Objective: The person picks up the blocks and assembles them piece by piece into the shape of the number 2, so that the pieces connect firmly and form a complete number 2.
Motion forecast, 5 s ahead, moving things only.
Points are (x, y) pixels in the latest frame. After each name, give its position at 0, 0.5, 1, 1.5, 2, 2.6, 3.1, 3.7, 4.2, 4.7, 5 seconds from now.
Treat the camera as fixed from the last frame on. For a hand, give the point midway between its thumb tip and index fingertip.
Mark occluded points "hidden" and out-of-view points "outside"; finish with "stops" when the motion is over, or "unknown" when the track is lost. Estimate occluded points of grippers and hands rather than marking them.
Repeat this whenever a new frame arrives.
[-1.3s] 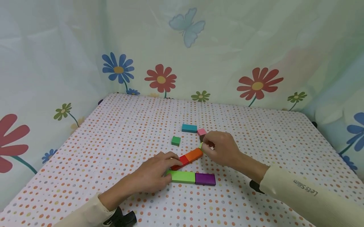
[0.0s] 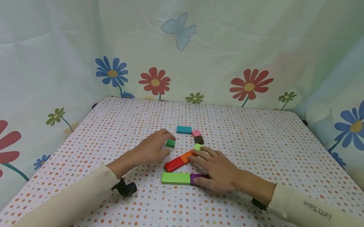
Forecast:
small dark green square block: (171, 144) (171, 144) (171, 143) (171, 142) (170, 141) (171, 139) (170, 136) (171, 133) (170, 131) stops
left hand: (180, 146) (180, 141) (180, 144) (179, 143) (179, 142) (179, 139) (178, 136) (179, 133) stops

